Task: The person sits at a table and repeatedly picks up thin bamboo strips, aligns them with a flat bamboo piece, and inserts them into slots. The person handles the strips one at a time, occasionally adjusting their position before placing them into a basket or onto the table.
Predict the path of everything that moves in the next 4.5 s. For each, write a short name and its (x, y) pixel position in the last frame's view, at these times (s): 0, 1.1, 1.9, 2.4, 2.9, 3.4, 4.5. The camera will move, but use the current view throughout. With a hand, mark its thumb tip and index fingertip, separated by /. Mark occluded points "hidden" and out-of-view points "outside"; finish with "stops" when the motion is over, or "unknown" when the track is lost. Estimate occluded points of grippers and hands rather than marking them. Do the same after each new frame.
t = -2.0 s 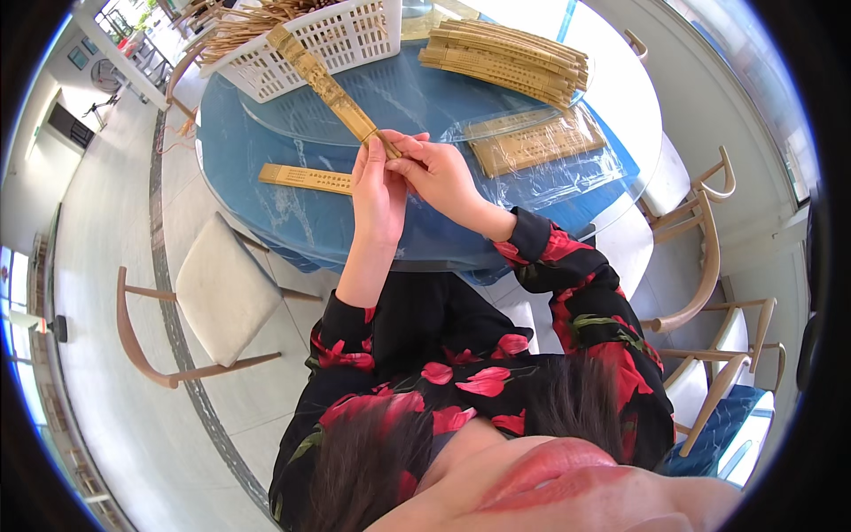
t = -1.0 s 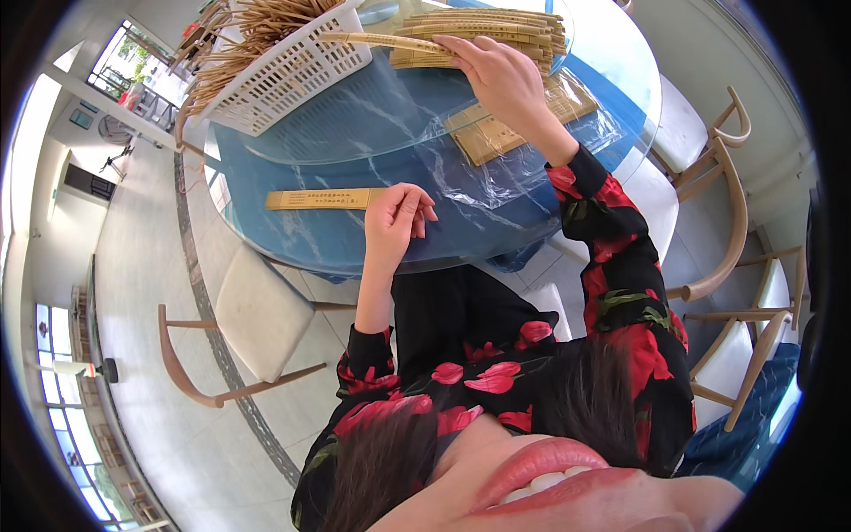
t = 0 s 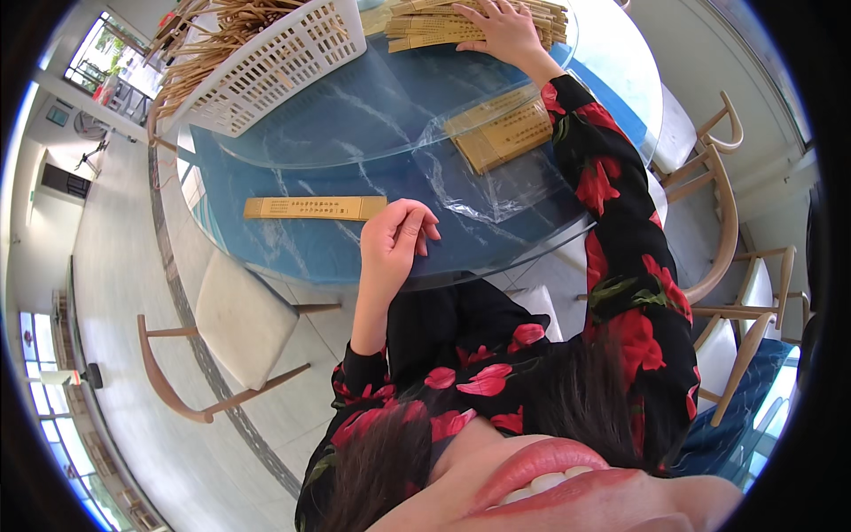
tan paper chopstick sleeve: (439, 11) outside hidden hidden hidden hidden hidden
tan paper chopstick sleeve: (316, 207) (316, 207) (314, 205) (333, 198) (329, 207) (329, 207) (349, 184)
left hand: (420, 209)/(431, 222) (431, 204)/(439, 215) (338, 204)/(340, 189) (332, 190)/(332, 186) (349, 205)/(346, 191) (345, 204)/(345, 190) (349, 175)/(350, 162)
right hand: (459, 49)/(463, 5) (460, 27)/outside (387, 171)/(372, 160) (379, 178)/(375, 173) (386, 185)/(381, 179) (386, 183)/(379, 178) (384, 173)/(382, 171)

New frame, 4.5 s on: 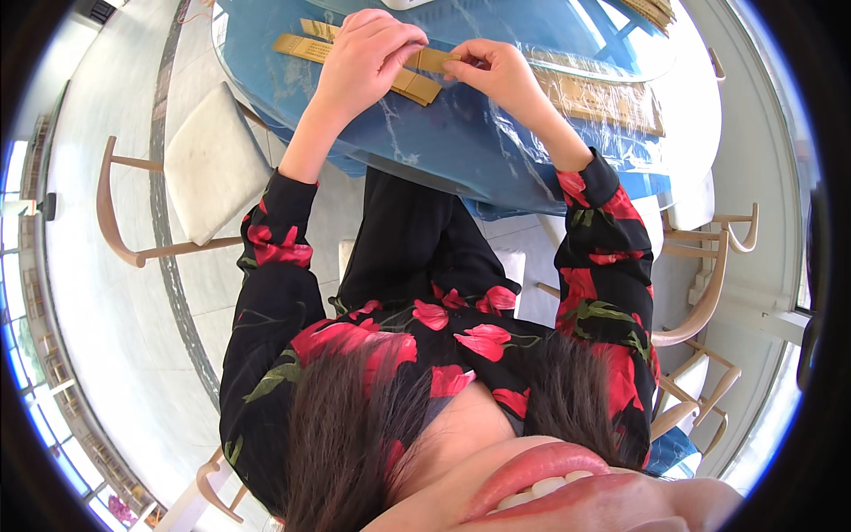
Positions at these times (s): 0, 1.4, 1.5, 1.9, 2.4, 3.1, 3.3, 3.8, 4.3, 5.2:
tan paper chopstick sleeve: (410, 56) (354, 38) (349, 41) (345, 47) (347, 51) (340, 56) (339, 56) (340, 56) (331, 61) (332, 54)
pair of bamboo chopsticks: hidden hidden hidden hidden hidden hidden hidden outside outside (538, 19)
left hand: (415, 47)/(424, 35) (430, 79)/(453, 50) (434, 82)/(455, 54) (443, 80)/(456, 54) (443, 78)/(450, 56) (443, 83)/(447, 59) (443, 82)/(447, 58) (443, 81)/(448, 59) (436, 83)/(439, 59) (438, 67)/(437, 44)
right hand: (448, 65)/(444, 64) (453, 69)/(453, 75) (453, 69)/(455, 74) (454, 69)/(458, 76) (457, 54)/(463, 44) outside outside outside unknown

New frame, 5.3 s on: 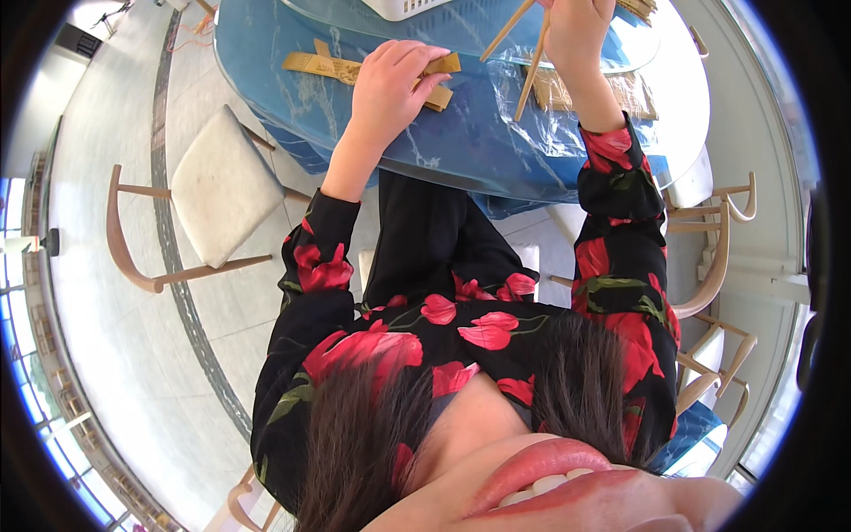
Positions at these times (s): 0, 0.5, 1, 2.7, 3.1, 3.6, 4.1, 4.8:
tan paper chopstick sleeve: (348, 68) (347, 67) (346, 67) (368, 69) (357, 69) (366, 66) (330, 60) (364, 61)
pair of bamboo chopsticks: (535, 20) (521, 39) (539, 46) (527, 66) (526, 68) (519, 72) (475, 42) (471, 53)
left hand: (445, 74)/(443, 53) (445, 73)/(442, 51) (442, 68)/(439, 44) (440, 77)/(445, 57) (434, 65)/(435, 61) (440, 67)/(437, 63) (407, 46)/(407, 46) (448, 46)/(455, 43)
right hand: outside outside/(527, 0) (500, 51)/(494, 37) (471, 76)/(473, 58) (468, 75)/(470, 63) (464, 77)/(473, 62) (565, 36)/(556, 37) (513, 49)/(510, 52)

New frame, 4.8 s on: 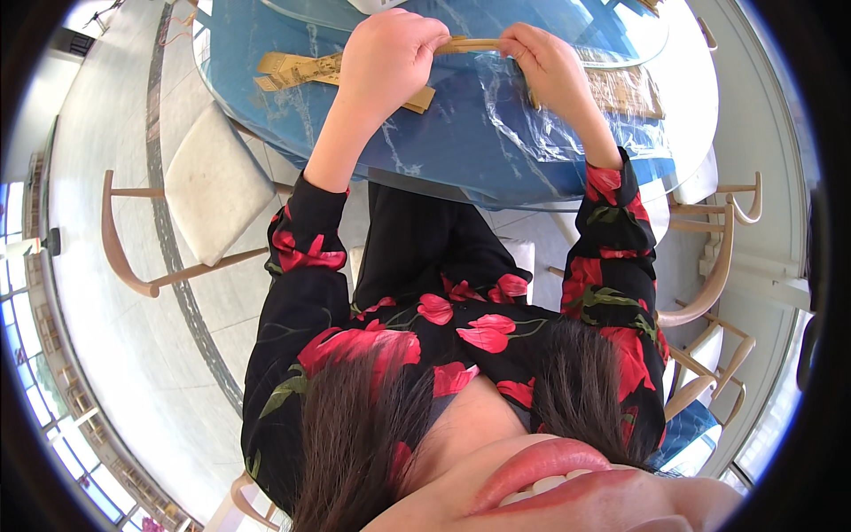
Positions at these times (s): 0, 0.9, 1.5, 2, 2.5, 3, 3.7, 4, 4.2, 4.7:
tan paper chopstick sleeve: (335, 64) (350, 61) (380, 40) (363, 52) outside (600, 8) (610, 6) stops
pair of bamboo chopsticks: (459, 45) (473, 57) hidden hidden hidden hidden hidden hidden hidden hidden
bamboo chopstick: hidden hidden hidden hidden hidden hidden outside outside (165, 58) (314, 74)
left hand: (432, 39)/(440, 36) (452, 40)/(455, 40) (465, 58)/(470, 56) (456, 60)/(464, 57) (440, 33)/(447, 20) (437, 32)/(442, 27) outside unknown
right hand: (506, 41)/(503, 43) (501, 61)/(494, 66) (483, 73)/(485, 74) (472, 69)/(476, 71) (649, 26)/(641, 30) (656, 43)/(649, 40) outside outside outside unknown

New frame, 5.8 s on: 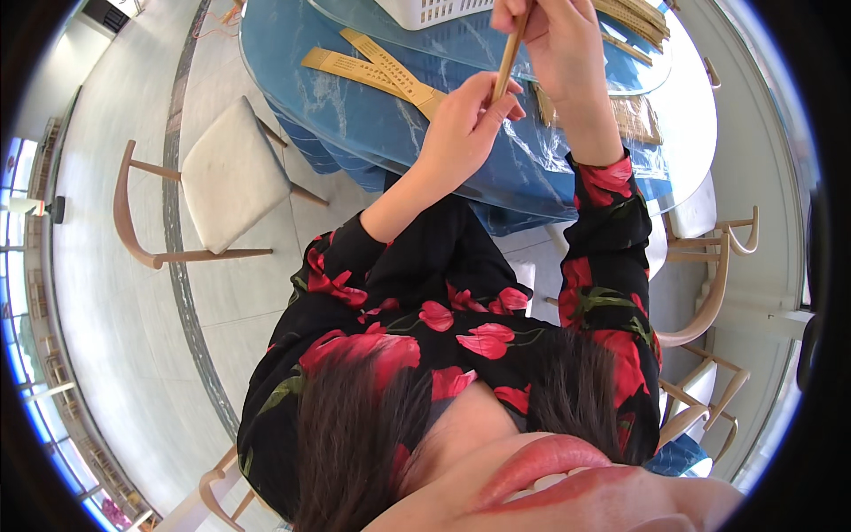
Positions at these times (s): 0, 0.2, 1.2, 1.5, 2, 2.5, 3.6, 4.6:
tan paper chopstick sleeve: (395, 72) (390, 64) (440, 65) (451, 67) (466, 66) (483, 59) (467, 58) (465, 66)
bamboo chopstick: (507, 56) (509, 56) (519, 59) (521, 63) (518, 60) (521, 53) (601, 116) (593, 89)
bamboo chopstick: (513, 51) (515, 52) (523, 56) (525, 59) (521, 56) (525, 50) (603, 110) (593, 82)
left hand: (505, 92)/(509, 86) (440, 101)/(446, 87) (443, 51)/(445, 50) (454, 56)/(456, 55) (473, 59)/(473, 52) (481, 67)/(492, 45) (474, 68)/(471, 49) (465, 73)/(468, 62)
right hand: outside outside (484, 59)/(501, 70) (487, 65)/(506, 76) (487, 70)/(495, 76) (493, 60)/(498, 63) (506, 68)/(504, 72) (490, 68)/(469, 39)

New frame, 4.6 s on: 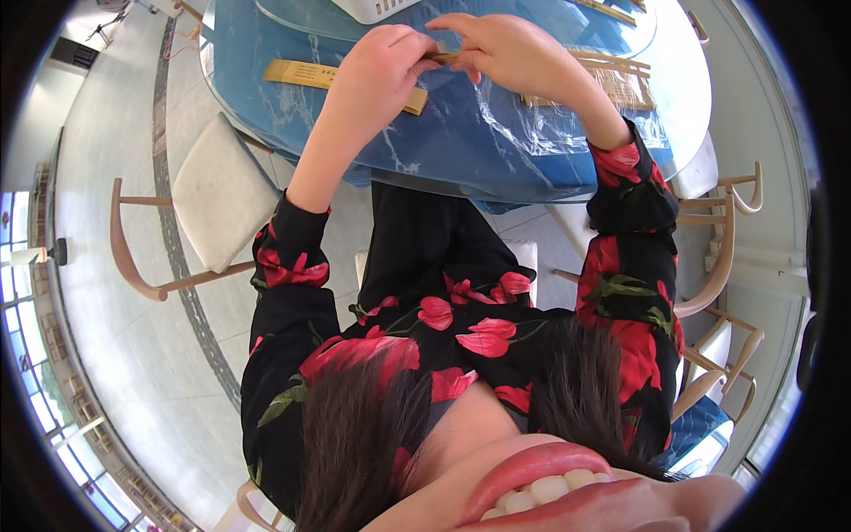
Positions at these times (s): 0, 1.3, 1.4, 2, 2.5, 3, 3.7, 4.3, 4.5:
tan paper chopstick sleeve: (428, 57) (310, 69) (314, 60) (359, 47) (340, 57) (351, 75) (347, 101) (429, 58) outside
bamboo chopstick: (574, 61) (441, 84) (438, 88) (450, 98) (425, 121) (430, 154) hidden hidden hidden
bamboo chopstick: (574, 53) (443, 78) (440, 81) (454, 92) (430, 114) (436, 150) hidden hidden hidden
left hand: (431, 63)/(433, 51) (375, 55)/(378, 59) (382, 53)/(379, 60) (336, 55)/(366, 40) (338, 34)/(376, 28) (329, 44)/(375, 26) (349, 90)/(376, 93) (443, 77)/(448, 67) (400, 86)/(399, 74)
right hand: (459, 52)/(431, 24) (499, 113)/(487, 82) (493, 122)/(484, 92) (455, 112)/(452, 85) (461, 156)/(455, 171) (440, 165)/(428, 178) (423, 176)/(422, 156) (501, 91)/(489, 70) (569, 30)/(567, 12)

